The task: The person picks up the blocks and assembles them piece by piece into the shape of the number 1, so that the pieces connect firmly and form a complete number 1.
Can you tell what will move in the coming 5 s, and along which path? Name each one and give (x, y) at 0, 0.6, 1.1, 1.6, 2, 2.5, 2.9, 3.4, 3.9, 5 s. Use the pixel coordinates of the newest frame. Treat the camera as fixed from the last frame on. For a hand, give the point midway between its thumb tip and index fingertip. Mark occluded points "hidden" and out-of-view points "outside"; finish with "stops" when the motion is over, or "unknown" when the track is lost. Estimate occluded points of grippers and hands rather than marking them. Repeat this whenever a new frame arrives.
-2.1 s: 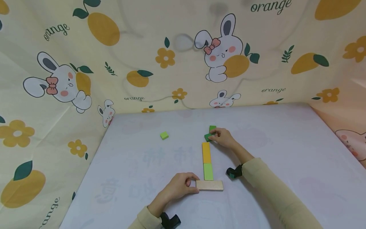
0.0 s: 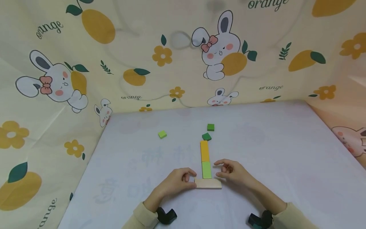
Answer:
light green cube: (162, 134) (162, 134) (162, 134) (162, 134) (162, 134) (163, 134) (166, 135) (171, 136) (176, 136) (188, 136)
left hand: (200, 180) (182, 151) (168, 136) (165, 134) (164, 134) (165, 135) (168, 135) (173, 137) (179, 137) (191, 137)
right hand: (218, 169) (215, 177) stops

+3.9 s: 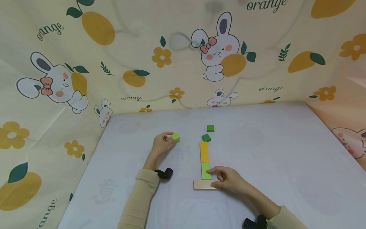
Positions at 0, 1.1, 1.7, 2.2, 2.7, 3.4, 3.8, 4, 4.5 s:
light green cube: (176, 137) (188, 137) (194, 138) (196, 138) (198, 138) stops
left hand: (178, 137) (191, 137) (196, 138) (199, 138) (201, 139) (201, 138) (201, 138) (201, 137) (205, 131)

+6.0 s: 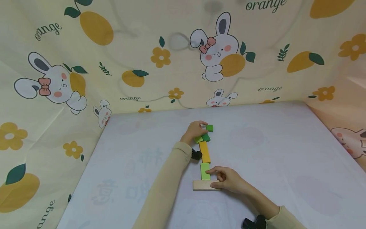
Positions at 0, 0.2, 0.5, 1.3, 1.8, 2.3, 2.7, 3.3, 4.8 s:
medium green cube: (210, 128) (210, 128) (209, 127) (203, 127) (201, 129) (198, 132) (196, 135) (192, 139) (192, 141)
left hand: (211, 128) (211, 128) (210, 127) (205, 128) (202, 129) (200, 133) (197, 135) (194, 140) (193, 142)

